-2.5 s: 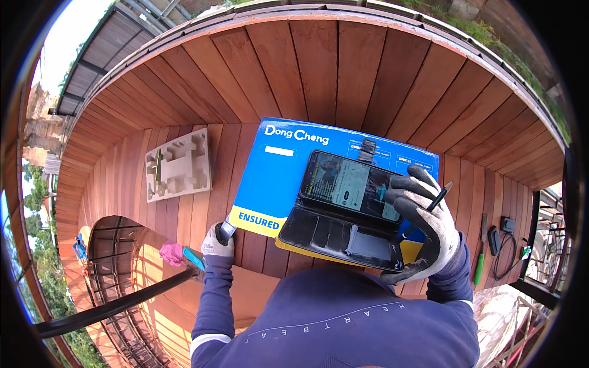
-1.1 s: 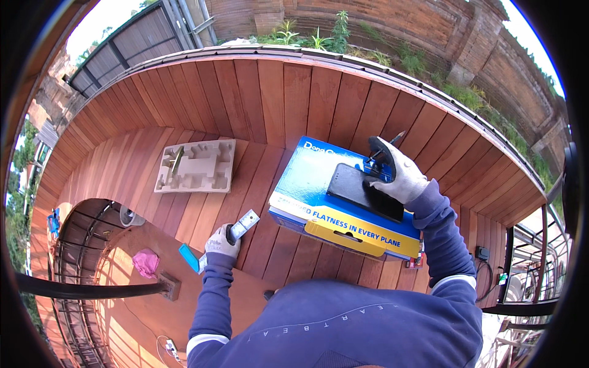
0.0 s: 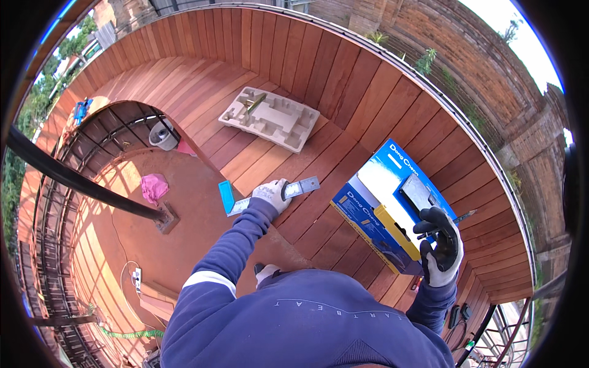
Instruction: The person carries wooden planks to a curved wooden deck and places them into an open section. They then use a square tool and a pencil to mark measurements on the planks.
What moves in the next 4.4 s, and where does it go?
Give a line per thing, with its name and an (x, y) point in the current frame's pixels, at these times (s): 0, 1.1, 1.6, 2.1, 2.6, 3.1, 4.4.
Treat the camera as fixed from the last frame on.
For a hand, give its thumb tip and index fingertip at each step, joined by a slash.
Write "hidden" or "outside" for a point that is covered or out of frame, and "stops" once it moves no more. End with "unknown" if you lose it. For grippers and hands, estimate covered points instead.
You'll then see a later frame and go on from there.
metal try square with turquoise handle: (265, 197) (165, 288) (181, 316) (125, 279) (91, 247) (70, 208) (58, 156)
dark pencil: (453, 223) (156, 239) (110, 232) (85, 227) hidden hidden (63, 146)
left hand: (290, 196)/(287, 185) (166, 290)/(173, 293) (172, 311)/(187, 317) (133, 283)/(144, 292) (89, 247)/(95, 254) (70, 207)/(70, 206) (61, 154)/(63, 148)
right hand: (425, 243)/(436, 212) (165, 251)/(155, 243) (104, 242)/(102, 240) (87, 232)/(88, 229) (132, 203)/(137, 201) (98, 175)/(100, 177) (63, 145)/(65, 145)

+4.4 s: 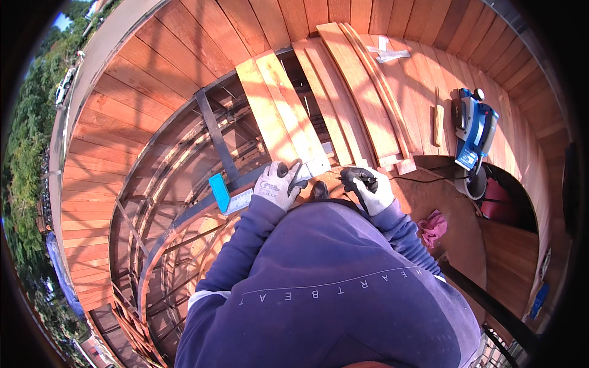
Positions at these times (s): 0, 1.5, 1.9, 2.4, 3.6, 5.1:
metal try square with turquoise handle: (267, 189) (275, 203) (286, 221) (283, 211) (283, 201) (283, 200)
dark pencil: (339, 178) (354, 166) (347, 184) (339, 174) stops
left hand: (297, 189)/(298, 163) (307, 209)/(301, 190) (292, 233)/(293, 201) (292, 220)/(290, 198) (294, 208)/(294, 185) (293, 209)/(293, 187)
right hand: (354, 180)/(348, 174) (346, 187)/(345, 171) (342, 204)/(340, 192) (356, 185)/(347, 167) (352, 182)/(350, 171) (349, 178)/(345, 167)

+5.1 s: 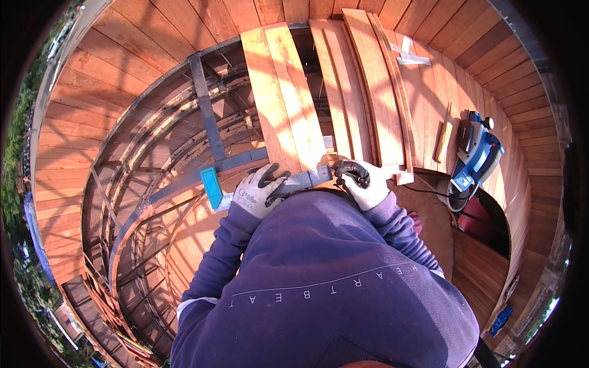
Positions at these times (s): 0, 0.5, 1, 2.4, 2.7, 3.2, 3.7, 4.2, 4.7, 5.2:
metal try square with turquoise handle: (271, 189) (271, 189) (271, 189) (258, 194) stops
dark pencil: (339, 171) (337, 171) (338, 171) (329, 172) (326, 172) (323, 173) stops
left hand: (280, 199)/(284, 177) (280, 197)/(285, 178) (279, 198)/(284, 178) (264, 205)/(266, 183) stops
right hand: (346, 177)/(343, 165) (344, 177)/(342, 163) (343, 177)/(341, 166) (343, 178)/(339, 166) (339, 180)/(336, 167) (338, 181)/(332, 169) (336, 183)/(331, 169) (336, 182)/(331, 169) (329, 183)/(326, 170) (327, 183)/(323, 169)

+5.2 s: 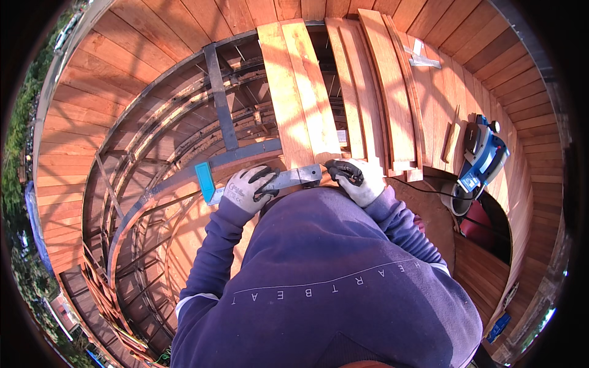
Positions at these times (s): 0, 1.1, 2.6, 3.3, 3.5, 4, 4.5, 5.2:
metal try square with turquoise handle: (266, 184) (264, 183) (219, 111) (214, 114) (211, 110) (197, 109) stops
dark pencil: (331, 168) (341, 159) (413, 143) (414, 134) (411, 132) (417, 129) (379, 138) (373, 149)
reddish wooden plank: (390, 83) (390, 83) (390, 83) (385, 75) (386, 73) (389, 72) (358, 81) (335, 47)
left hand: (271, 195)/(273, 173) (267, 196)/(268, 173) (217, 91)/(196, 94) (221, 108)/(212, 112) (218, 108)/(212, 108) (198, 97)/(185, 89) (324, 99)/(337, 105) (322, 38)/(321, 43)
right hand: (338, 177)/(335, 163) (351, 169)/(344, 155) (385, 158)/(402, 139) (389, 149)/(409, 135) (388, 148)/(404, 136) (398, 143)/(410, 135) (381, 132)/(374, 124) (370, 156)/(349, 141)

